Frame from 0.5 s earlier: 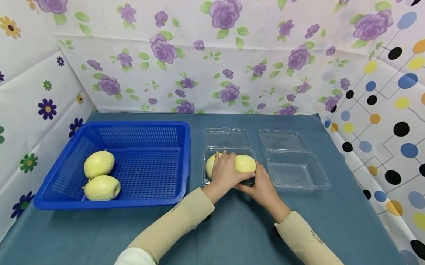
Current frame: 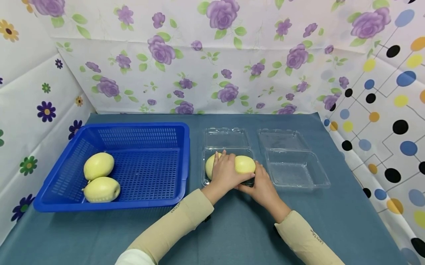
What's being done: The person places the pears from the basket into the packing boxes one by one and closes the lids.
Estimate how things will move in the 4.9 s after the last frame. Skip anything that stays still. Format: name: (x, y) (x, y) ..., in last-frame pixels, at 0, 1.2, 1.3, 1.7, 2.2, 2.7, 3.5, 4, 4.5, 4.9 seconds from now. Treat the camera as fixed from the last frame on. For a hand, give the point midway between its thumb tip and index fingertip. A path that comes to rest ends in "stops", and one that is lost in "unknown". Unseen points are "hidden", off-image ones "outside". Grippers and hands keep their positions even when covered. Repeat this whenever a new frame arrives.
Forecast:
left hand: (241, 164) (238, 161) (238, 160) (230, 153) (220, 149) (215, 148) (208, 147) stops
right hand: (242, 171) (242, 171) (242, 171) (242, 172) (245, 164) (247, 156) unknown

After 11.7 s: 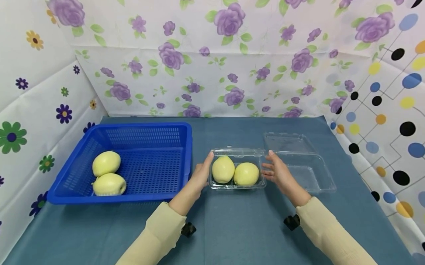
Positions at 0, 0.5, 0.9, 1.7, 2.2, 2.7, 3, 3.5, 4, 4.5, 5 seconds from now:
left hand: (205, 158) (211, 169) (209, 172) (212, 179) (213, 180) (213, 179) (211, 181) (212, 182) stops
right hand: (263, 152) (263, 159) (263, 164) (260, 170) (260, 173) (259, 176) (258, 178) (257, 182) stops

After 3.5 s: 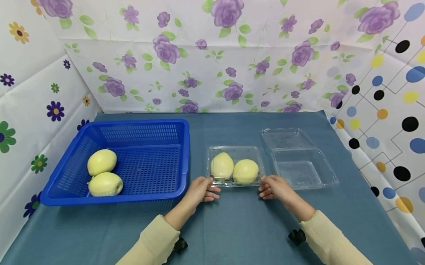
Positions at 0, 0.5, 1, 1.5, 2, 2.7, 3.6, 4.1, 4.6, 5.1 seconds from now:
left hand: (211, 180) (213, 180) (212, 181) (212, 182) (210, 180) (209, 180) (206, 178) (205, 172) (209, 169) (207, 168)
right hand: (256, 179) (256, 180) (257, 180) (257, 180) (254, 179) (254, 180) (256, 177) (258, 173) (259, 170) (260, 168)

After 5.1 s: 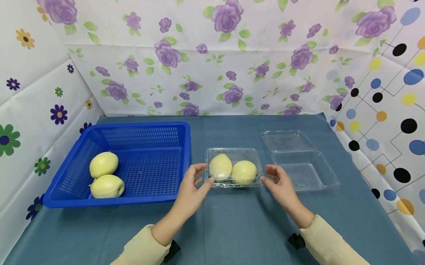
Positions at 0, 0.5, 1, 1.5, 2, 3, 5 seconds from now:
left hand: (208, 170) (191, 162) (177, 164) (157, 160) (140, 159) (121, 164) unknown
right hand: (260, 170) (265, 166) (274, 164) (282, 164) (294, 165) (313, 171) (315, 178)

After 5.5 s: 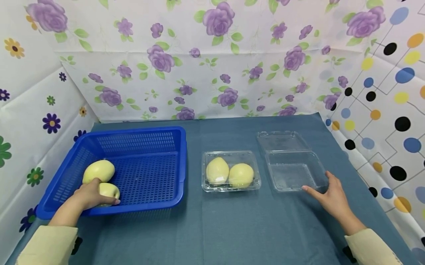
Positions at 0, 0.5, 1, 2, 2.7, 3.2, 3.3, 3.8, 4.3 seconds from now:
pale yellow pear: (103, 194) (104, 194) (104, 194) (105, 192) (106, 186) (110, 179) (110, 177) (117, 170) (120, 168)
left hand: (110, 189) (111, 188) (111, 189) (111, 186) (112, 182) (115, 176) (116, 174) (122, 168) (125, 166)

